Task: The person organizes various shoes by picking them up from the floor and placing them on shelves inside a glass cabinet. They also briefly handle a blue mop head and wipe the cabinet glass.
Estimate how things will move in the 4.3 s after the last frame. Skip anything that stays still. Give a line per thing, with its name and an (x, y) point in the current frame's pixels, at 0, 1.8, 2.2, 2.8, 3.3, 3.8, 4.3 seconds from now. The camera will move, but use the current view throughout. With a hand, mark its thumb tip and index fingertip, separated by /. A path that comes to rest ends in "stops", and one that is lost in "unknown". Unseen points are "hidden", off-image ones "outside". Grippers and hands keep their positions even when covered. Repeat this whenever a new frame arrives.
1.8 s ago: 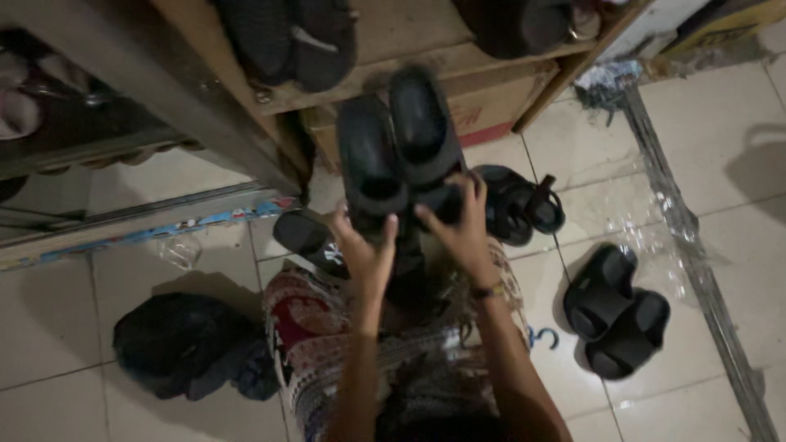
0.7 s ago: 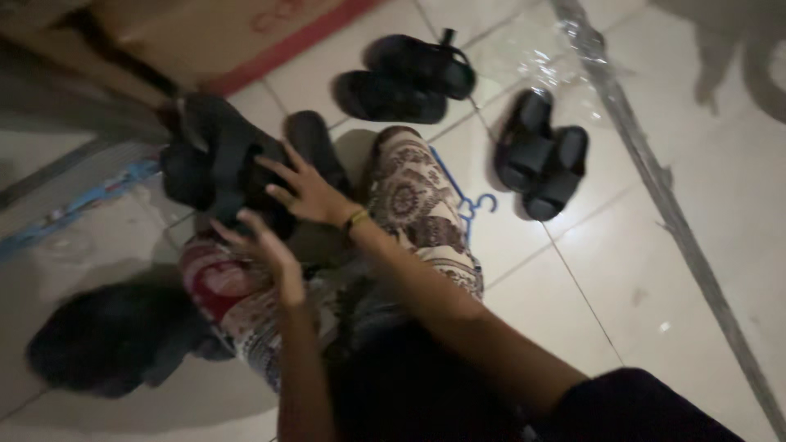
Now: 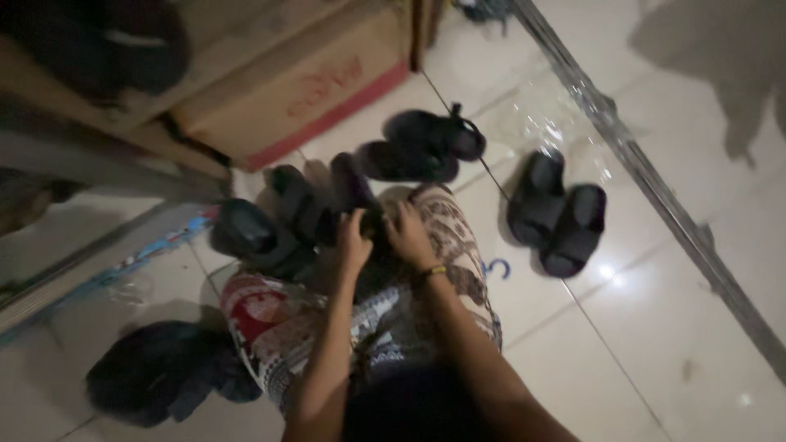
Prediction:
black two-strap slide: (260, 237) (260, 237) (260, 237) (260, 237) (320, 251) (373, 226) (373, 226)
plain black slipper: (357, 196) hidden hidden hidden hidden outside outside
black slide with NY logo: (231, 239) (231, 239) (231, 239) (251, 254) (249, 255) (215, 190) outside

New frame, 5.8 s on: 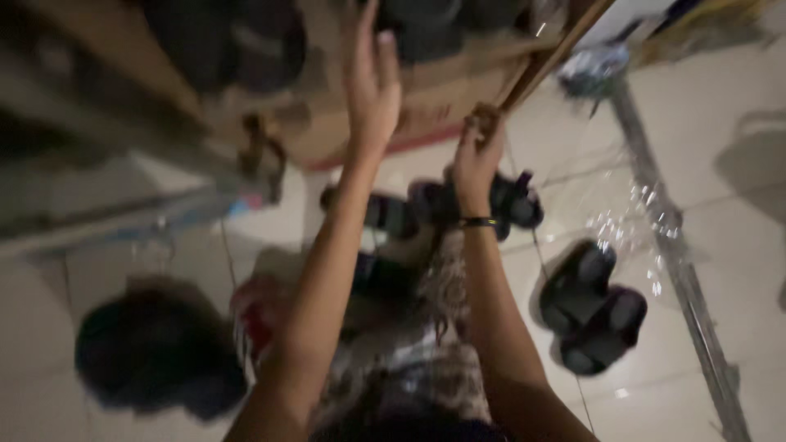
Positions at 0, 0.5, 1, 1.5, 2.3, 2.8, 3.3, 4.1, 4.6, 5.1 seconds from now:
black two-strap slide: (381, 276) (342, 258) (294, 255) (356, 115) (332, 34) (376, 44) stops
black two-strap slide: (378, 212) (378, 212) (341, 227) (420, 215) (370, 9) hidden hidden hidden hidden hidden
black wide-band slide: (575, 286) (575, 286) (575, 286) (575, 286) (575, 286) (575, 286) (528, 262) (566, 246) (250, 180) (159, 59)
black wide-band slide: (604, 331) (604, 331) (604, 331) (604, 331) (604, 331) (604, 331) (540, 294) (600, 289) (362, 153) (292, 36)
left hand: (383, 67)/(370, 37) (354, 279)/(332, 262) (283, 282)/(265, 261) (311, 107)/(303, 72) (338, 72)/(334, 70) (377, 22)/outside (523, 278)/(519, 266) (544, 282)/(523, 265) (245, 262)/(239, 235) (163, 98)/(164, 106)
right hand: (470, 129)/(475, 119) (383, 245)/(390, 236) (346, 258)/(376, 229) (403, 268)/(447, 250) (351, 59)/outside unknown

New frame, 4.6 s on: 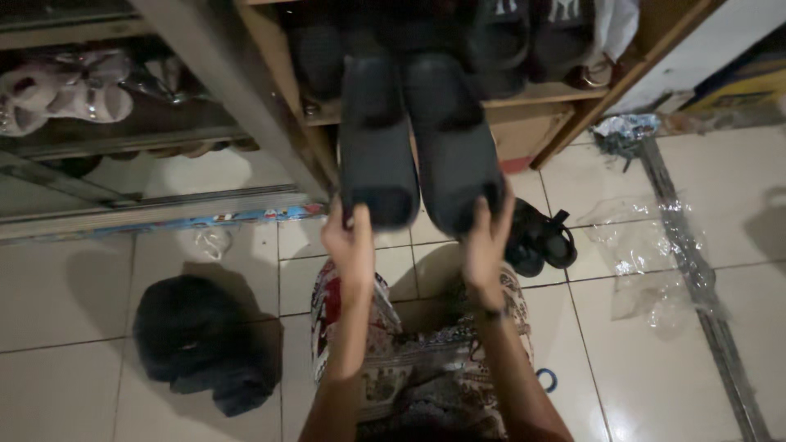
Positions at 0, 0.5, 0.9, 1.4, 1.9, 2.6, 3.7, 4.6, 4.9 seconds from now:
black slide with NY logo: (501, 27) (501, 27) (501, 27) (501, 27) (533, 19) (537, 5) stops
black wide-band slide: (376, 145) (332, 46) (354, 43) (343, 50) stops
black wide-band slide: (454, 145) (411, 48) (426, 43) (417, 45) stops
black ankle-strap sandal: (544, 233) (544, 233) (544, 233) (544, 233) (544, 233) (544, 233) (544, 233) (544, 233) (606, 213)
black ankle-strap sandal: (522, 252) (522, 252) (522, 252) (522, 252) (522, 252) (522, 252) (522, 252) (572, 250) (575, 244)
left hand: (361, 205)/(357, 187) (331, 75)/(321, 84) (371, 92)/(371, 97) (406, 112)/(401, 125) (456, 91)/(457, 100) (424, 95)/(413, 100) (495, 240)/(498, 223) (542, 217)/(535, 210) (564, 217)/(568, 212)
right hand: (485, 196)/(504, 169) (427, 78)/(453, 68) (429, 92)/(457, 70) (492, 2)/outside outside/(532, 1) (540, 28)/(553, 39) (537, 234)/(520, 217) (564, 236)/(571, 233) (566, 234)/(576, 229)

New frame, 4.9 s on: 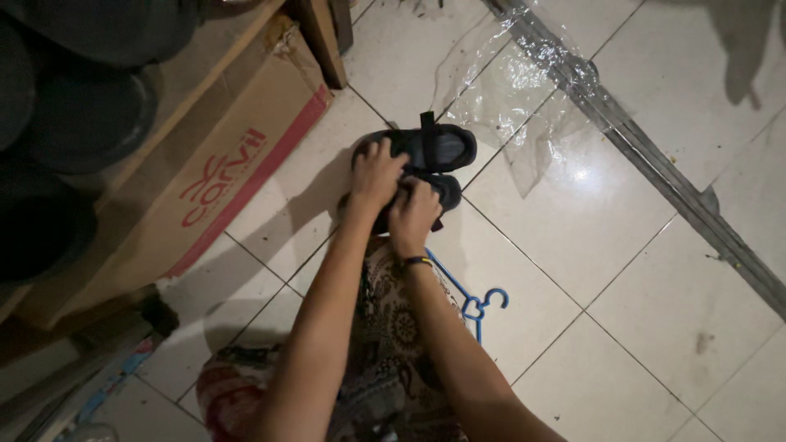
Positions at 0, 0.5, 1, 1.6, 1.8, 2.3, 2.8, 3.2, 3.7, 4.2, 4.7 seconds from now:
black ankle-strap sandal: (418, 147) (410, 157) (395, 170) hidden hidden hidden hidden hidden hidden hidden hidden
black ankle-strap sandal: (418, 199) (439, 197) (431, 181) (403, 133) (209, 36) outside outside outside stops
left hand: (394, 169)/(395, 159) (395, 211)/(385, 180) (380, 202)/(379, 193) outside/(170, 429) unknown
right hand: (403, 193)/(408, 181) (420, 187)/(417, 178) (425, 202)/(432, 205) (406, 321)/(453, 245) unknown

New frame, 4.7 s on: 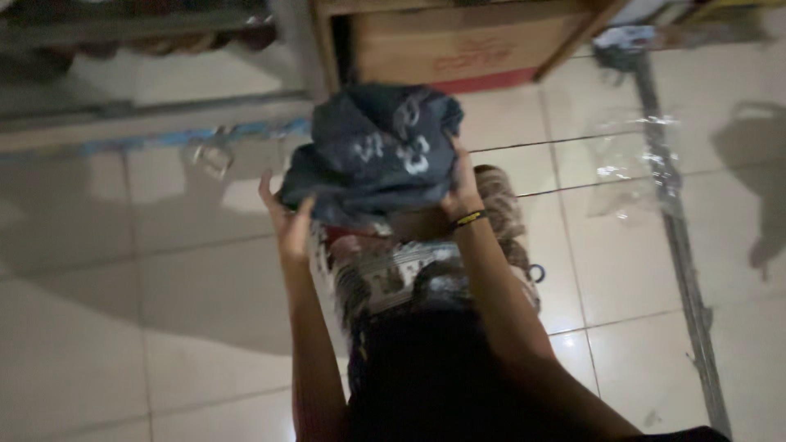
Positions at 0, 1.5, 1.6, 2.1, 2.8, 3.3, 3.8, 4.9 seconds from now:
dark blue-grey cloth bag: (375, 153) (457, 191) (431, 176) (418, 156) (449, 147) outside hidden hidden
left hand: (311, 202)/(272, 178) (402, 182)/(404, 170) (389, 163)/(387, 152) (381, 166)/(394, 164) (397, 145)/(385, 125) (595, 77)/(614, 8) outside outside
right hand: (438, 141)/(416, 138) (496, 128)/(472, 126) (484, 129)/(464, 129) (439, 155)/(424, 157) (452, 149)/(459, 136) (647, 4)/outside outside outside

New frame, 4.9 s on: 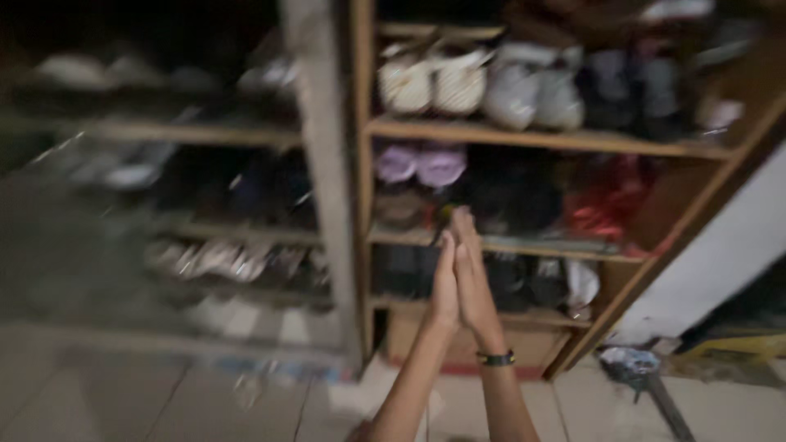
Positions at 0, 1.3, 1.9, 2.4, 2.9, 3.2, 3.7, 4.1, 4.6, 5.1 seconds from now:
pale pink jewelled sandal: (174, 258) (174, 258) (174, 258) (174, 258) (174, 258) (128, 264) (126, 253) (86, 246) stops
pale pink jewelled sandal: (231, 260) (231, 260) (231, 260) (231, 260) (160, 262) (157, 260) (132, 254) (90, 248) stops
left hand: (444, 245)/(457, 220) (222, 203)/(197, 176) (208, 194)/(215, 179) (146, 195)/(153, 176) (106, 218)/(95, 209) (159, 283)/(145, 261) (158, 271)/(155, 249) (173, 244)/(164, 233) (211, 204)/(208, 209) (227, 238)/(231, 223)
right hand: (468, 245)/(460, 217) (231, 214)/(240, 199) (256, 203)/(260, 171) (199, 218)/(203, 207) (180, 280)/(190, 258) (189, 281)/(197, 254) (198, 272)/(191, 256) (206, 242)/(211, 231) (236, 215)/(238, 216) (265, 233)/(263, 221)

